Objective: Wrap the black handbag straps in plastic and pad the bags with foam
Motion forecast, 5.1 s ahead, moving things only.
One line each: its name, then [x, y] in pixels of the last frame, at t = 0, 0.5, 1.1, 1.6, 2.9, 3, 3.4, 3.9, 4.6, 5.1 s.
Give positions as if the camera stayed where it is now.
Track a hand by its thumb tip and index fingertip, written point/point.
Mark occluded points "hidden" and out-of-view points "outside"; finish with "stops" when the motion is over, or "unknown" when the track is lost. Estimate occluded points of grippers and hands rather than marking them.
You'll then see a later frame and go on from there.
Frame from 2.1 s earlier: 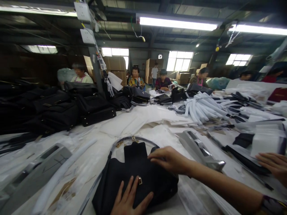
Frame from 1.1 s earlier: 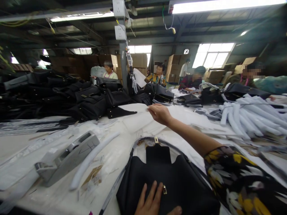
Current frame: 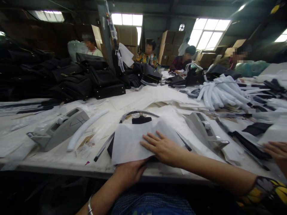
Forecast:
thin translucent white sheet: [140, 140] [143, 139] [148, 131] [143, 135] [143, 131] [143, 131] [143, 133] [143, 126] [144, 129] [148, 134]
left hand: [143, 165]/[152, 152] [143, 165]/[149, 153] [150, 149]/[153, 143] [143, 148]/[143, 137] [141, 150]/[143, 144] [141, 150]/[142, 144] [138, 152]/[142, 141] [134, 133]/[136, 128] [137, 127]/[136, 126] [145, 143]/[146, 135]
right hand: [153, 151]/[141, 142] [150, 156]/[143, 141] [147, 159]/[144, 140] [153, 146]/[144, 141] [153, 148]/[144, 141] [153, 149]/[144, 142] [155, 151]/[146, 138] [155, 135]/[151, 127] [150, 129]/[145, 125] [151, 130]/[144, 125]

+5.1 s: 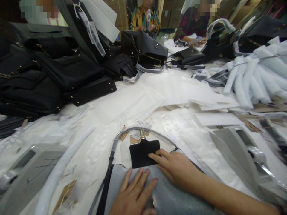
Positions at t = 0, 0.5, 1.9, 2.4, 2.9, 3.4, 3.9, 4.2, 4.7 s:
black handbag: [143, 155] [145, 156] [141, 183] [153, 189] [152, 190] [140, 186] [149, 187] stops
thin translucent white sheet: [159, 188] [165, 203] [112, 214] stops
rectangular white foam pad: [217, 119] [217, 119] hidden hidden [211, 109] [142, 194] [146, 193] [146, 192] [156, 191]
left hand: [155, 208]/[155, 181] outside/[159, 186] outside outside outside outside outside outside outside
right hand: [161, 165]/[149, 155] [146, 139]/[144, 129] [152, 201]/[152, 202] [190, 139]/[185, 131] [218, 123]/[220, 115] outside/[138, 204] outside/[141, 203] outside/[142, 195] outside/[146, 191]

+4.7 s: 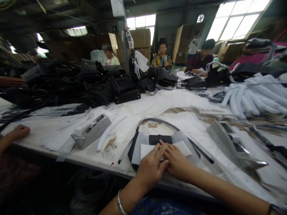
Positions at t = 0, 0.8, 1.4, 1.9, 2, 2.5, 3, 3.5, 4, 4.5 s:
black handbag: [160, 139] [160, 139] [160, 139] [165, 141] [164, 141] [165, 141] [165, 141] [165, 142] [172, 136] [166, 131]
rectangular white foam pad: [164, 149] [147, 152] [163, 149] [167, 147] [167, 147] [163, 150] [160, 150] [157, 148] [153, 139] [146, 135]
long white foam roll: [108, 131] [104, 134] [164, 161] hidden hidden hidden hidden [177, 156] [164, 137] [158, 133]
clear plastic strip: hidden hidden hidden hidden hidden hidden hidden hidden [197, 149] [185, 139]
left hand: [166, 163]/[166, 147] [171, 170]/[169, 153] [161, 164]/[167, 155] [165, 168]/[168, 151] [162, 169]/[168, 151] [165, 165]/[173, 155] [167, 164]/[178, 156] [168, 166]/[175, 154] [160, 147]/[162, 133] [156, 142]/[152, 128]
right hand: [165, 162]/[158, 146] [115, 126]/[115, 123] [200, 162]/[188, 155] [171, 171]/[166, 166] [169, 170]/[165, 166] [186, 165]/[178, 157] [203, 179]/[196, 172] [193, 177]/[193, 172] [191, 161]/[188, 152] [184, 140]/[183, 136]

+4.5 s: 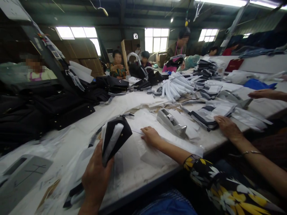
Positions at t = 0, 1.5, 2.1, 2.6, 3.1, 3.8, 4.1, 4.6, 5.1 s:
black handbag: [117, 137] [115, 148] stops
rectangular white foam pad: [92, 154] [115, 157] [115, 162] [115, 161] [116, 161] [114, 163] [116, 162] [117, 161] [118, 159]
long white foam roll: [113, 142] [93, 197] stops
clear plastic strip: [143, 134] [139, 186] [142, 189] [137, 187] [136, 181] [141, 168] [140, 165] [137, 168] [137, 170]
left hand: [110, 154]/[97, 141] [124, 167]/[133, 156] [124, 172]/[135, 160] [124, 172]/[133, 160] [131, 171]/[129, 160] [127, 172]/[135, 161] [127, 172]/[136, 162] [129, 172]/[135, 161] [130, 172]/[136, 161]
right hand: [141, 136]/[141, 133] [130, 131]/[129, 131] [123, 131]/[125, 129] [124, 133]/[123, 119] [144, 176]/[135, 176] [126, 147]/[126, 142] [128, 145]/[131, 145] [145, 172]/[139, 161] [146, 181]/[140, 184]

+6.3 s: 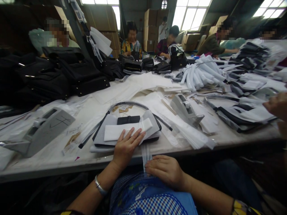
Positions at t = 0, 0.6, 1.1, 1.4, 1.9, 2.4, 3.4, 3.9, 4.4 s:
clear plastic strip: [146, 152] [148, 144] [147, 155] [148, 146] [150, 143] [144, 160] [144, 128] [146, 130] [146, 130]
right hand: [151, 176]/[147, 173] [152, 165]/[143, 157] [149, 161]/[144, 160] [150, 149]/[147, 149] [152, 150]/[147, 150] [148, 164]/[142, 164] [144, 126]/[146, 122] [191, 104]/[191, 106] unknown

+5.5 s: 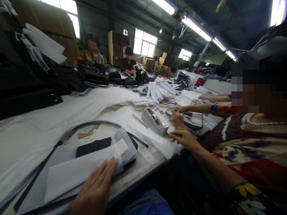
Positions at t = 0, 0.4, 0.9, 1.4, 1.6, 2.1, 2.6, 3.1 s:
rectangular white foam pad: [87, 170] [91, 165] [86, 168] [91, 166] stops
clear plastic strip: [120, 154] [119, 155] [115, 160] [117, 157] stops
left hand: [103, 180]/[115, 162] [105, 178]/[115, 161] [104, 177]/[115, 163] [107, 176]/[116, 162] stops
right hand: [168, 135]/[169, 136] [135, 149]/[122, 141] [115, 154]/[99, 152] [112, 153]/[108, 139] [112, 150]/[108, 140] [111, 146]/[102, 130] [113, 138]/[115, 140] [112, 143]/[114, 142]

